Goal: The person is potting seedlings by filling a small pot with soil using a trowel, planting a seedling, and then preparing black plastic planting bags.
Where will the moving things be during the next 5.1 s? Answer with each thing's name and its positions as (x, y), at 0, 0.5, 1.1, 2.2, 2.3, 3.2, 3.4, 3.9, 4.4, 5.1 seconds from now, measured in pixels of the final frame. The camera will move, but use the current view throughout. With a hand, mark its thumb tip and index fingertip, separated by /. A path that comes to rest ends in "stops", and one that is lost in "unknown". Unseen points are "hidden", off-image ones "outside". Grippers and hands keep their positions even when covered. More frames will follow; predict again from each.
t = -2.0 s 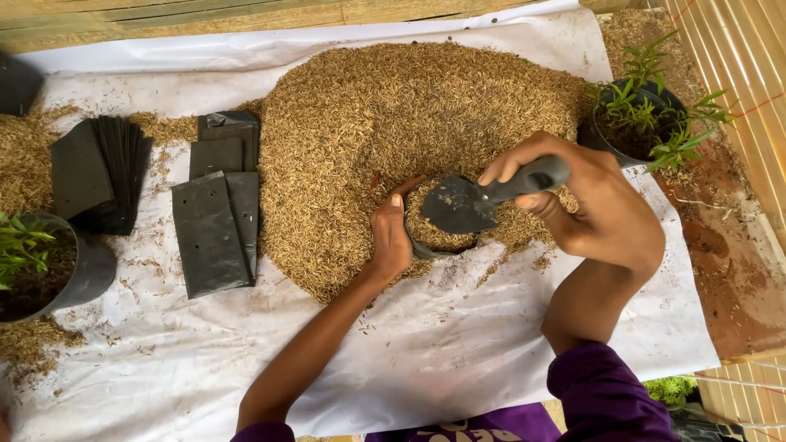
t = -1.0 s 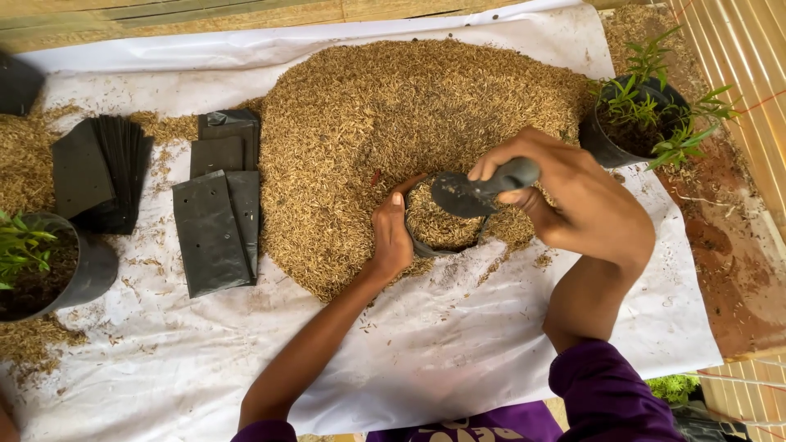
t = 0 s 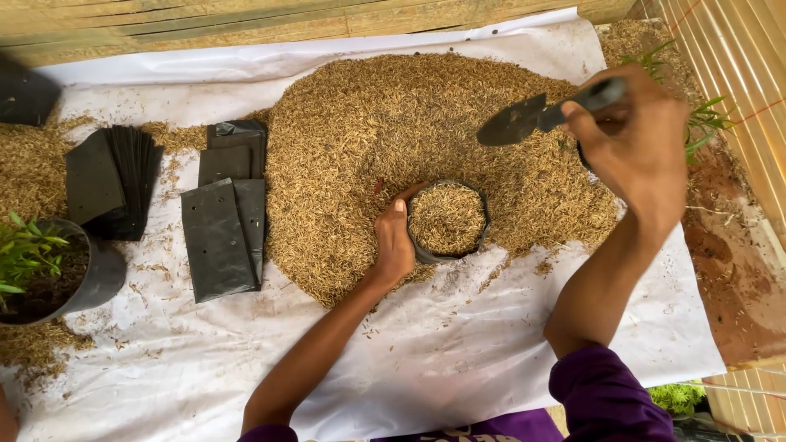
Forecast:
dark gray hand trowel: (548, 117) (506, 135) (440, 145) (491, 133) (499, 134) (498, 171) (500, 172) (503, 173) (534, 158) (537, 156)
left hand: (398, 203)/(426, 181) (399, 203)/(424, 179) (398, 197)/(430, 178) (402, 208)/(398, 188) (402, 208)/(398, 187) (402, 208)/(404, 192) (401, 208)/(403, 192) (400, 209)/(403, 195) (400, 211)/(405, 196) (402, 210)/(411, 179)
right hand: (578, 106)/(586, 90) (529, 119)/(528, 112) (473, 131)/(463, 119) (539, 104)/(532, 92) (549, 102)/(543, 89) (538, 135)/(530, 123) (540, 133)/(532, 121) (543, 136)/(535, 122) (584, 124)/(580, 108) (572, 102)/(575, 111)

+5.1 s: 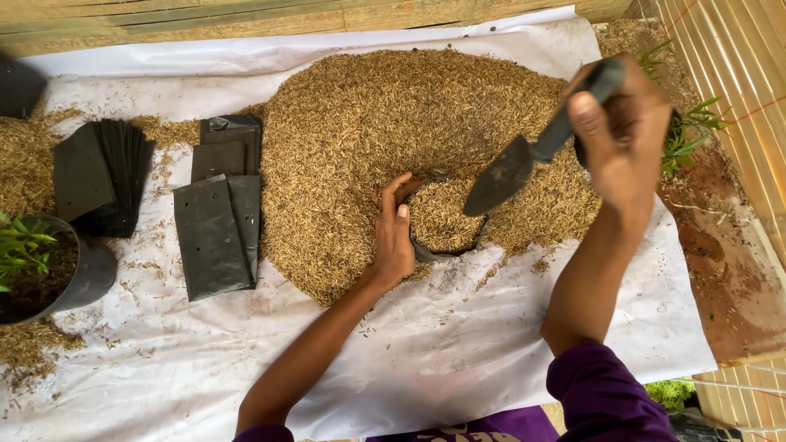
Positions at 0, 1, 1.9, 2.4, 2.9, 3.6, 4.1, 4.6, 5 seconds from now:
dark gray hand trowel: (538, 151) (511, 168) (482, 165) (489, 166) (477, 177) (481, 186) (494, 181) (483, 175) (488, 174)
left hand: (399, 206)/(408, 175) (412, 216)/(420, 173) (408, 214)/(425, 175) stops
right hand: (574, 96)/(576, 105) (517, 143)/(534, 139) (490, 165)/(493, 135) (494, 152)/(508, 123) (486, 173)/(494, 145) (489, 176)/(491, 165) (499, 167)/(496, 154) (488, 164)/(488, 155) (490, 167)/(490, 149)

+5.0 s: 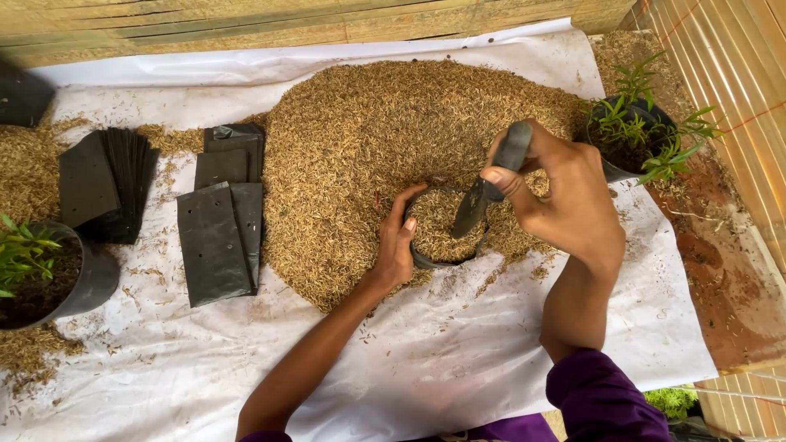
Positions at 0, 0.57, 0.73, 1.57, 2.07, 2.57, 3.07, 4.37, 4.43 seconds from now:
dark gray hand trowel: (489, 184) (492, 179) (487, 185) (518, 104) (503, 183) (508, 207) stops
small green seedling: (667, 161) (667, 161) (667, 161) (667, 161) (667, 161) (667, 161) (667, 161) (690, 144) (689, 145)
left hand: (410, 225)/(427, 188) (406, 228)/(426, 188) (406, 227)/(425, 187) (412, 226)/(420, 183) (418, 225)/(422, 183) (426, 223)/(430, 179) (416, 223)/(422, 187) stops
right hand: (491, 178)/(491, 161) (503, 174)/(501, 157) (499, 185)/(488, 165) (527, 84)/(546, 77) (510, 192)/(517, 176) (528, 226)/(525, 210) (664, 194)/(664, 186) (663, 168)/(658, 172) (661, 168)/(658, 180)

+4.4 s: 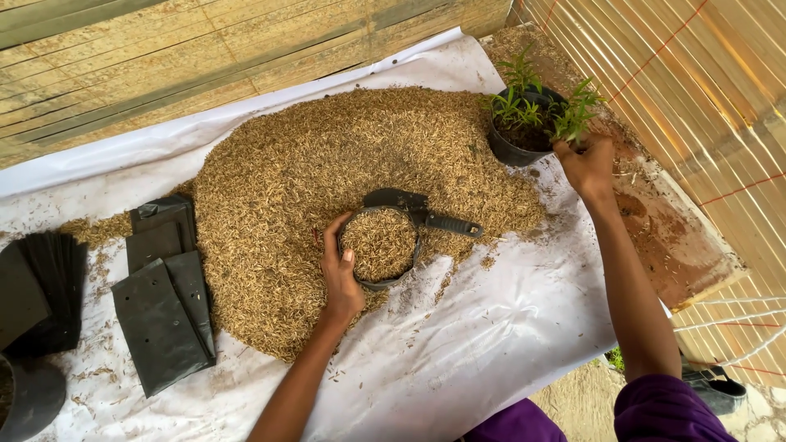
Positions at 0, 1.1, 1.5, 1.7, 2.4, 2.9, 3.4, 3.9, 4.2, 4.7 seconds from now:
small green seedling: (570, 123) (578, 128) (566, 123) (561, 140) (573, 126) (567, 117) (568, 117) (594, 102) (624, 94) (494, 140)
right hand: (557, 148)/(557, 158) (561, 139)/(567, 152) (556, 139)/(568, 132) (569, 162)/(563, 115) (564, 140)/(573, 154) (568, 135)/(569, 137) (567, 140)/(563, 138) (578, 115)/(577, 125) (605, 93)/(606, 105) (465, 160)/(472, 163)

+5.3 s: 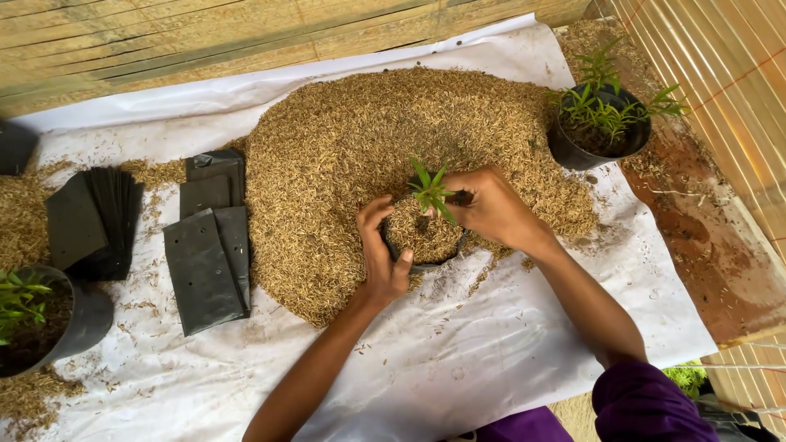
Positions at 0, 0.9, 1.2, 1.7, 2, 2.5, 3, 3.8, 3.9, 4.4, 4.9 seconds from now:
small green seedling: (431, 196) (433, 197) (438, 191) (464, 166) (452, 175) (432, 190) (421, 191) (416, 203) (416, 204) (416, 197) (413, 207)
left hand: (410, 247)/(397, 204) (423, 263)/(423, 219) (417, 263)/(416, 225) (429, 261)/(423, 228) (432, 258)/(418, 232) (428, 259)/(411, 239) (425, 267)/(410, 219) (423, 260)/(412, 229) (423, 261)/(413, 231) (423, 259)/(414, 226) (424, 260)/(418, 226)
right hand: (441, 205)/(431, 202) (441, 213)/(431, 206) (440, 206)/(439, 210) (454, 186)/(452, 182) (441, 198)/(440, 198) (430, 213)/(430, 214) (427, 211)/(417, 204) (430, 222)/(418, 212) (430, 223)/(419, 212) (431, 220)/(426, 217) (430, 225)/(425, 220)

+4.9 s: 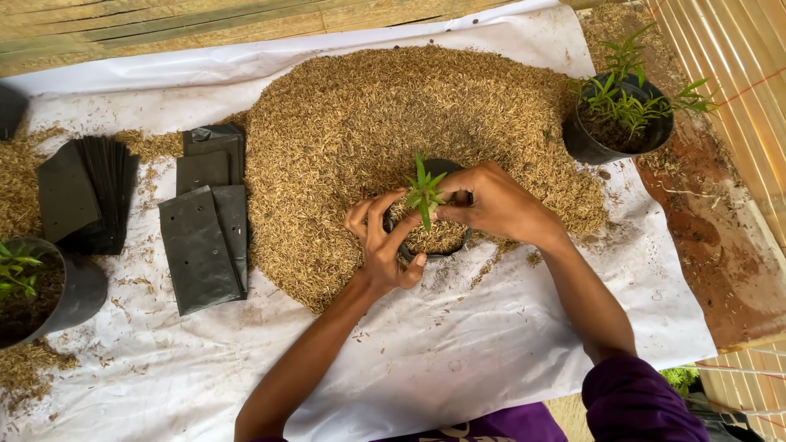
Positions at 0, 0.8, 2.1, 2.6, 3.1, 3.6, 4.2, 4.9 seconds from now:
dark gray hand trowel: (461, 195) (476, 193) (424, 124) (431, 132) (423, 140) (417, 132) (490, 126) (476, 149)
small green seedling: (422, 195) (427, 192) (425, 196) (423, 202) (418, 206) (420, 204) (417, 197) (414, 217)
right hand: (439, 215)/(434, 209) (491, 228)/(501, 208) (442, 97)/(444, 102) (458, 118)/(454, 117) (454, 118)/(445, 118) (442, 103)/(440, 110) (535, 80)/(517, 89) (505, 117)/(498, 120)

